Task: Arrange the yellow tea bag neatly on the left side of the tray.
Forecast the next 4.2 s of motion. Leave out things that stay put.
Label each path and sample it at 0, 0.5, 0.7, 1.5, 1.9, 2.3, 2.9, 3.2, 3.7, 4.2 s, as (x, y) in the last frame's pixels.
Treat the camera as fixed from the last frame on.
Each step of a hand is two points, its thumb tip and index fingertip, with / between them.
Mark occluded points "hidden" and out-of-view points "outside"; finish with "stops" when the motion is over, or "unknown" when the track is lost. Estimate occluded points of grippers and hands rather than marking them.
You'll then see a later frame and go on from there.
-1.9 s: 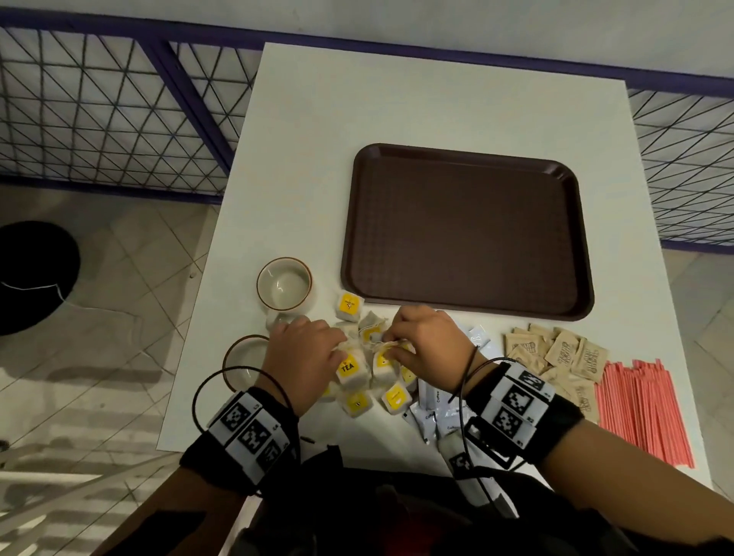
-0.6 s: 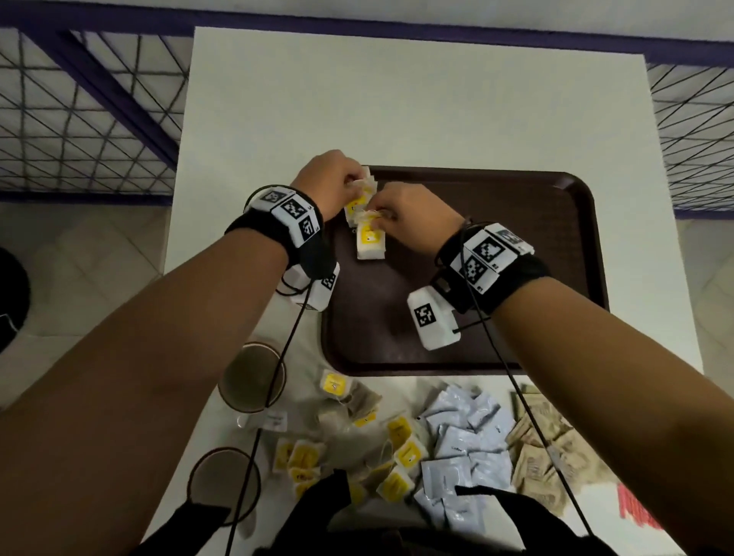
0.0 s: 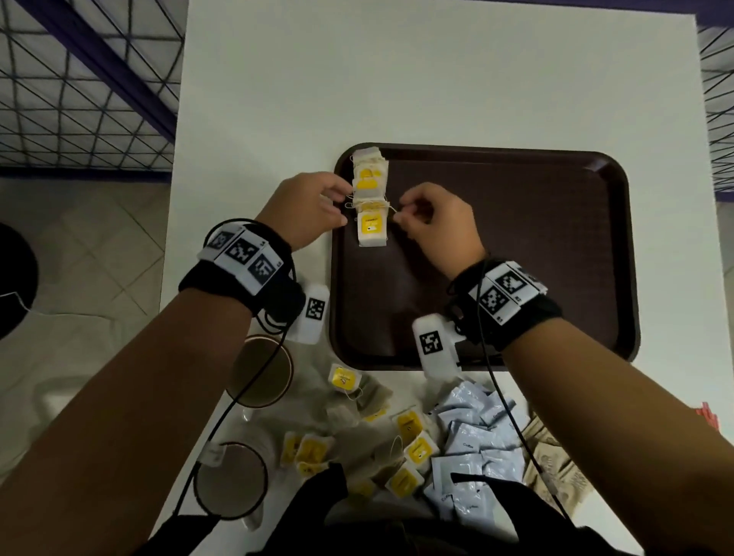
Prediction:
bunch of yellow-tagged tea bags: (372, 222) (372, 232) (370, 239) (365, 234) stops
left hand: (344, 219)/(350, 191) (361, 211)/(356, 209) (358, 207)/(357, 201) (350, 198)/(351, 194) (341, 192)/(347, 185) (341, 182)/(341, 168) (354, 194)/(350, 187) (349, 191)/(350, 182) (346, 151)/(349, 148) (347, 145)/(345, 141)
right hand: (396, 216)/(401, 205) (383, 213)/(382, 206) (383, 222)/(383, 210) (374, 230)/(374, 209) (386, 212)/(388, 204) (393, 198)/(384, 184) (378, 174)/(373, 168) (373, 165)/(373, 148) (383, 183)/(374, 174) (385, 170)/(375, 156)

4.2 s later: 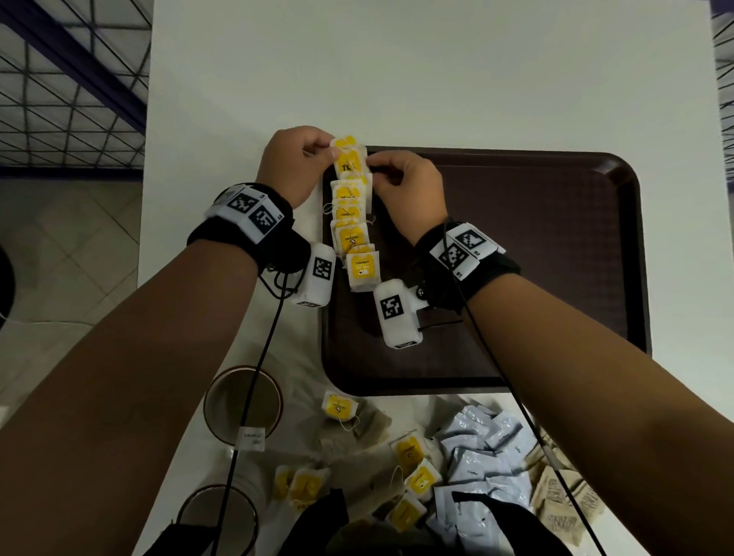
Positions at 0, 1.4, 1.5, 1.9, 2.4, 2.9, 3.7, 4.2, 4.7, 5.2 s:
bunch of yellow-tagged tea bags: (357, 252) (357, 252) (357, 252) (357, 252) (357, 252) (357, 252) (357, 252) (357, 252) (357, 252) (360, 280)
left hand: (336, 149)/(334, 143) (333, 153)/(341, 151) (337, 151)/(343, 151) (337, 152)/(341, 153) (319, 156)/(323, 156) (337, 209)/(334, 209) (333, 202)/(331, 199) (338, 212)/(333, 215) (342, 198)/(342, 201) (337, 218)/(329, 216)
right hand: (379, 175)/(368, 160) (376, 183)/(361, 166) (378, 179)/(363, 162) (359, 171)/(361, 172) (370, 195)/(370, 183) (375, 192)/(366, 189) (386, 181)/(371, 162) (380, 230)/(370, 220) (366, 229)/(371, 220) (364, 243)/(379, 234)

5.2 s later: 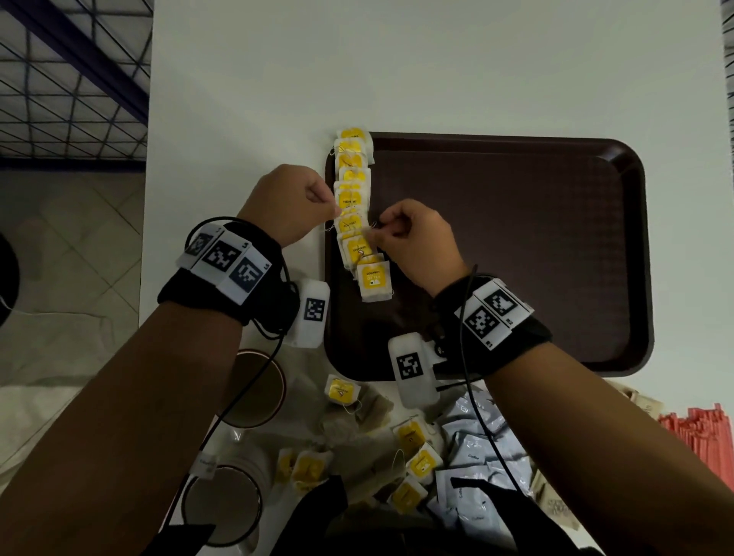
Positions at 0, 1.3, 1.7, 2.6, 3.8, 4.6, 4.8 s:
bunch of yellow-tagged tea bags: (364, 259) (362, 274) (362, 277) (351, 274) stops
left hand: (340, 205)/(332, 203) (345, 236)/(341, 228) (349, 240)/(347, 237) (332, 237)/(336, 225) (342, 278)/(348, 270) (338, 265)/(345, 259) (336, 259)/(339, 258)
right hand: (367, 229)/(382, 221) (366, 257)/(371, 248) (373, 285)/(381, 270) (364, 274)/(364, 260) (361, 277)/(360, 278) (363, 274)/(370, 276) (361, 293)/(374, 288)

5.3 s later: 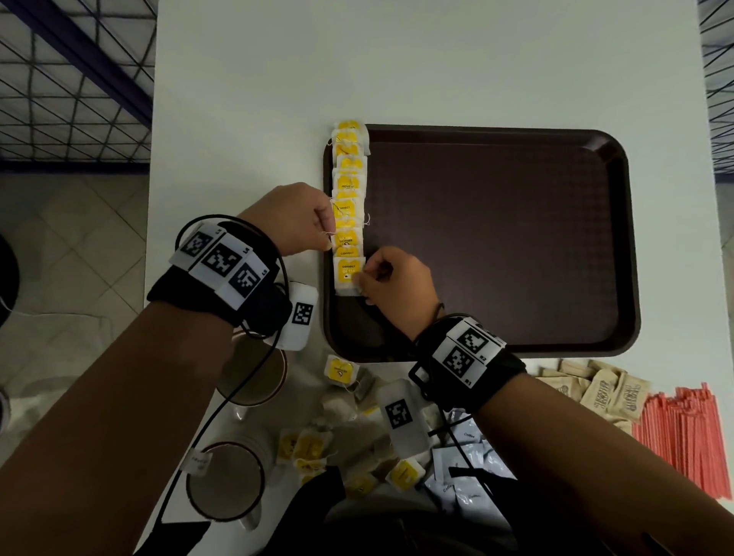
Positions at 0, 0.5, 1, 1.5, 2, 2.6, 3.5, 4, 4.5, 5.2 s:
small bunch of yellow-tagged tea bags: hidden hidden hidden hidden hidden hidden (376, 467) (363, 478) (353, 392) (352, 308)
small stack of yellow-tagged tea bags: hidden hidden hidden hidden hidden hidden (439, 460) (393, 464) (422, 405) (394, 330)
left hand: (329, 242)/(333, 233) (317, 198)/(324, 185) (322, 179)/(328, 158) (323, 158)/(327, 137) (329, 150)/(334, 131) (374, 258)/(388, 249) (360, 462)/(371, 442) (362, 463)/(364, 454) (353, 383)/(357, 366) (336, 296)/(347, 273)
right hand: (358, 274)/(367, 277) (374, 235)/(367, 209) (368, 206)/(360, 171) (383, 176)/(375, 142) (375, 171)/(362, 141) (416, 336)/(398, 322) (438, 463)/(429, 449) (421, 486)/(411, 483) (429, 403)/(434, 394) (398, 327)/(394, 317)

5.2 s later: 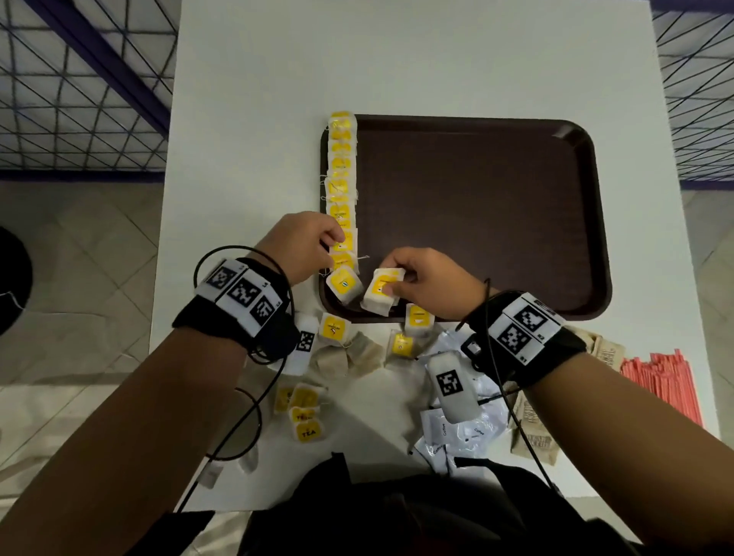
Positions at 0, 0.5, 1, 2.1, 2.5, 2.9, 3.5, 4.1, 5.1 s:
small bunch of yellow-tagged tea bags: (344, 273) (344, 268) (344, 265) (347, 260) stops
small stack of yellow-tagged tea bags: (382, 289) (354, 294) (350, 291) (350, 289) stops
left hand: (330, 260)/(340, 241) (330, 254)/(338, 251) (337, 266)/(343, 262) (342, 301)/(354, 252) (345, 298)/(347, 255) (331, 262)/(342, 262) (324, 267)/(331, 267) (322, 271)/(328, 261) (339, 328)/(346, 301)
right hand: (385, 287)/(381, 278) (357, 289)/(354, 284) (355, 286)/(350, 283) (371, 288)/(372, 280) (394, 272)/(382, 272) (415, 317)/(407, 302) (351, 301)/(364, 291) (373, 298)/(358, 291) (427, 327)/(424, 295)

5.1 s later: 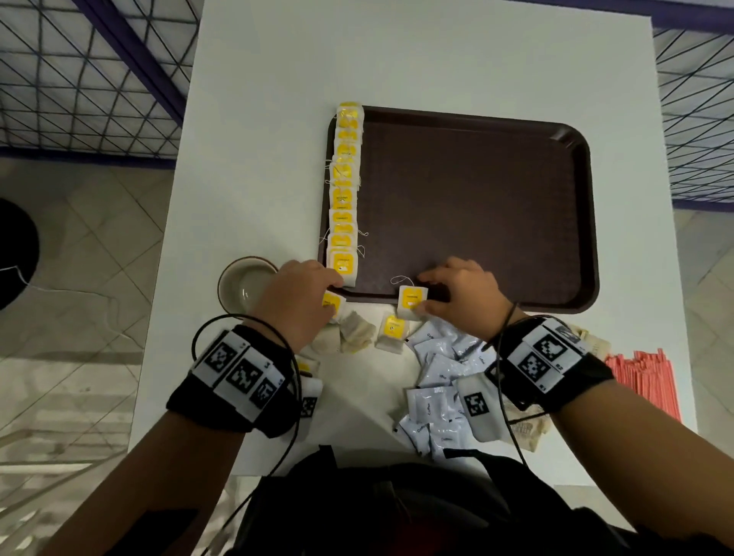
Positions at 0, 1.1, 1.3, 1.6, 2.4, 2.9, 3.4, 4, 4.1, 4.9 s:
yellow-tagged tea bag: (331, 304) (313, 319) (328, 318) (379, 352) (314, 436) (303, 445) (303, 449) (296, 457) stops
yellow-tagged tea bag: (412, 300) (369, 339) (393, 355) (388, 351) hidden hidden hidden hidden hidden hidden
yellow-tagged tea bag: (392, 332) (392, 332) (392, 332) (391, 334) (387, 339) (363, 354) (361, 360) (303, 417) (300, 411) (303, 404)
cluster of yellow-tagged tea bags: (304, 367) (304, 367) (304, 367) (304, 367) (304, 367) (304, 367) (304, 367) (287, 383) (286, 380) (290, 385)
left hand: (335, 302)/(343, 278) (310, 319)/(325, 299) (311, 323)/(321, 320) (366, 344)/(384, 336) (317, 435)/(311, 419) (297, 436)/(293, 441) (299, 441)/(295, 444) (293, 452)/(287, 453) stops
right hand: (418, 308)/(418, 280) (376, 338)/(378, 336) (395, 346)/(395, 341) (390, 342)/(384, 332) (384, 343)/(386, 334) (370, 347)/(366, 333) (367, 351)/(361, 344) (306, 415)/(304, 407) (306, 401)/(303, 400) (301, 388)/(294, 386)

